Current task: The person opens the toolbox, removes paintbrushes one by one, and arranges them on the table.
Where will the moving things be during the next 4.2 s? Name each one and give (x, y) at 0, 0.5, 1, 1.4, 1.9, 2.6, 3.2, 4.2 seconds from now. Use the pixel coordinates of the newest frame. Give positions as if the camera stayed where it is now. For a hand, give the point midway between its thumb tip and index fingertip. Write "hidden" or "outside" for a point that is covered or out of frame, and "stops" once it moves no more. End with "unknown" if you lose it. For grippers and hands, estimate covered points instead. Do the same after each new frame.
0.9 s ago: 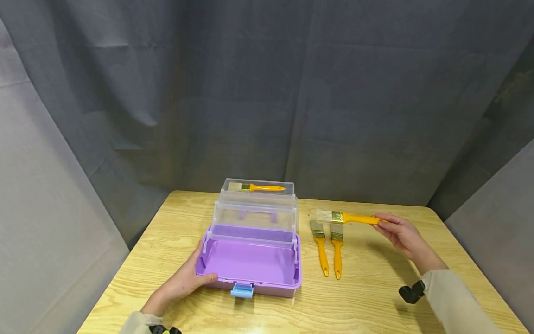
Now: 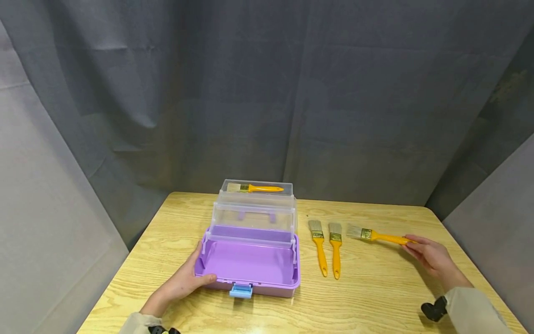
yellow-handled paintbrush: (377, 236) (373, 245) (365, 247) (359, 248) (359, 248) (358, 249) stops
right hand: (410, 236) (397, 250) (377, 260) (367, 262) (365, 261) (367, 264) (368, 259) (299, 197)

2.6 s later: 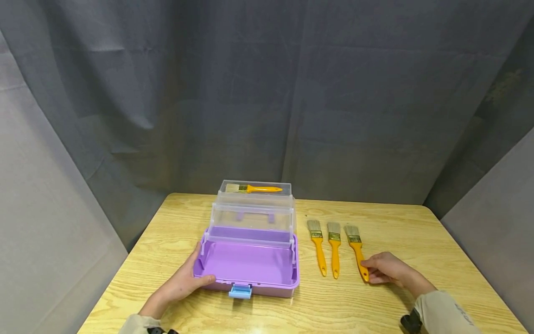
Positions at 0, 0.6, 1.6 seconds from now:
right hand: (366, 263) (366, 258) (298, 197)

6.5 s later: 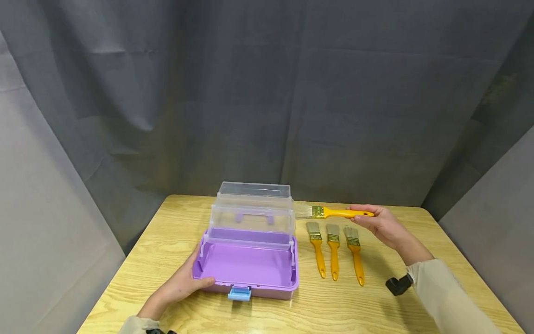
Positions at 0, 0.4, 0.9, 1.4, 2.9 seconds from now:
yellow-handled paintbrush: (332, 212) (358, 225) (386, 234) (396, 240) (377, 250)
right hand: (356, 211) (383, 224) (410, 236) (421, 242) (383, 261)

